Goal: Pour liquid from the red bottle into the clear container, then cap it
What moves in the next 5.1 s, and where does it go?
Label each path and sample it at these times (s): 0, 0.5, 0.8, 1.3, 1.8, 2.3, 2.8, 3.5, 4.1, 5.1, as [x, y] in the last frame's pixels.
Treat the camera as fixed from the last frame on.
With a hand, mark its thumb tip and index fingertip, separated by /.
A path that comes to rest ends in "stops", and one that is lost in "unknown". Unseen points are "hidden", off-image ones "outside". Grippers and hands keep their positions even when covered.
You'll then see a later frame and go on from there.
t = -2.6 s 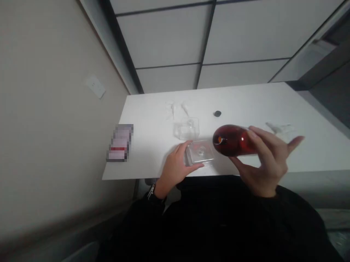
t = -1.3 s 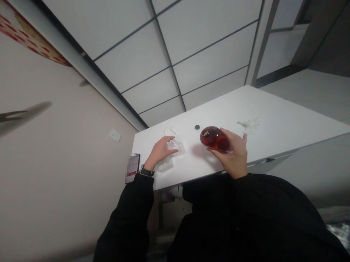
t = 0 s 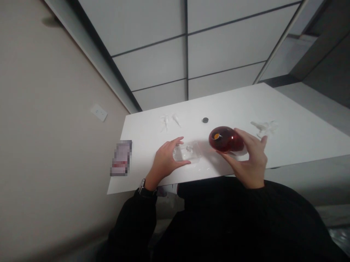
left hand: [190, 162]/[184, 139] [196, 164]/[189, 138] stops
right hand: [219, 149]/[234, 131] [221, 146]/[218, 132] [222, 147]/[215, 134] [222, 148]/[213, 137] [222, 147]/[212, 137] [223, 147]/[212, 137] [225, 147]/[211, 137] [222, 144]/[212, 135] stops

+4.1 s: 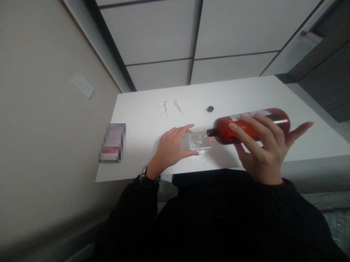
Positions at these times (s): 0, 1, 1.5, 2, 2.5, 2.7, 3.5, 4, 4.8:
red bottle: [250, 127] [252, 126] [251, 125] [251, 124] [250, 124] [251, 123] [247, 122] [239, 122] [230, 118]
left hand: [198, 155]/[194, 127] [197, 155]/[194, 128] [197, 155]/[194, 128] [197, 155]/[194, 128] [197, 155]/[194, 128] [198, 155]/[195, 128] [197, 155]/[194, 128] [198, 155]/[194, 128] [159, 145]/[155, 131]
right hand: [236, 136]/[229, 124] [233, 136]/[230, 126] [233, 136]/[229, 126] [232, 135]/[227, 125] [234, 135]/[224, 126] [238, 134]/[223, 126] [234, 135]/[219, 126] [230, 134]/[213, 126] [230, 129]/[202, 128]

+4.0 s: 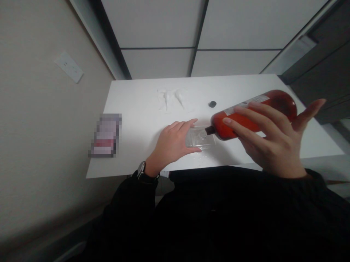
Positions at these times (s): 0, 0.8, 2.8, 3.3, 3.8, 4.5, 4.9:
red bottle: [253, 116] [243, 111] [228, 105] [245, 110] [245, 118] [221, 107] [216, 109]
left hand: [200, 151]/[198, 122] [159, 139]/[154, 124] unknown
right hand: [239, 129]/[225, 119] [241, 124]/[211, 121] [213, 120]/[204, 123] [248, 120]/[220, 111] [240, 120]/[261, 98] [211, 122]/[236, 91] [213, 122]/[237, 91]

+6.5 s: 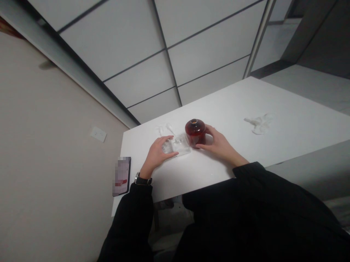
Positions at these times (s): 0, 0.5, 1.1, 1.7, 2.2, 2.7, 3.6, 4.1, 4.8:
black bottle cap: hidden hidden hidden [196, 113] [187, 122] [185, 127] stops
white pump top: hidden hidden hidden [159, 131] [160, 131] [159, 131] [160, 131] [159, 131] [152, 129]
left hand: [177, 153]/[173, 138] [161, 140]/[155, 127] [159, 130]/[161, 123] [163, 134]/[156, 123] [164, 133]/[157, 124] [164, 134]/[157, 124] [164, 133]/[158, 124] [163, 132]/[157, 123] [155, 126]/[148, 121]
right hand: [196, 146]/[198, 125] [204, 136]/[206, 120] [199, 127]/[194, 126] [200, 117]/[199, 105] [194, 124]/[189, 116] [190, 129]/[184, 125] [190, 128]/[189, 121] [190, 126]/[187, 125] [188, 126]/[187, 126]

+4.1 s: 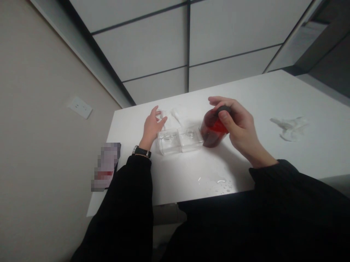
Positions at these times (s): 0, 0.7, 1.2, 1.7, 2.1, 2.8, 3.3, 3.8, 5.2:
white pump top: [160, 116] [153, 111] [153, 118] [166, 131] [166, 135] stops
left hand: [165, 118]/[158, 106] [157, 108]/[148, 99] [157, 123]/[149, 107] [175, 143]/[173, 123] [176, 149]/[174, 134] [175, 151]/[171, 132] [176, 151]/[174, 135] [172, 141]/[171, 133] [175, 146]/[176, 133]

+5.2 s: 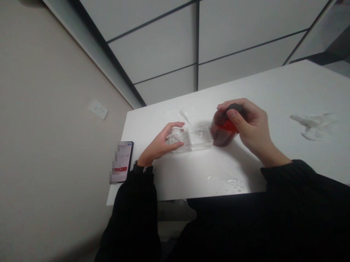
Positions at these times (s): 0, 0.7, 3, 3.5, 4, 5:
white pump top: [184, 114] [184, 114] [184, 114] [184, 114] [184, 114] [175, 108]
left hand: [184, 144]/[185, 131] [185, 144]/[186, 135] [187, 142]/[183, 135] [186, 141]/[188, 134] [174, 106]/[170, 89] [181, 114]/[180, 106]

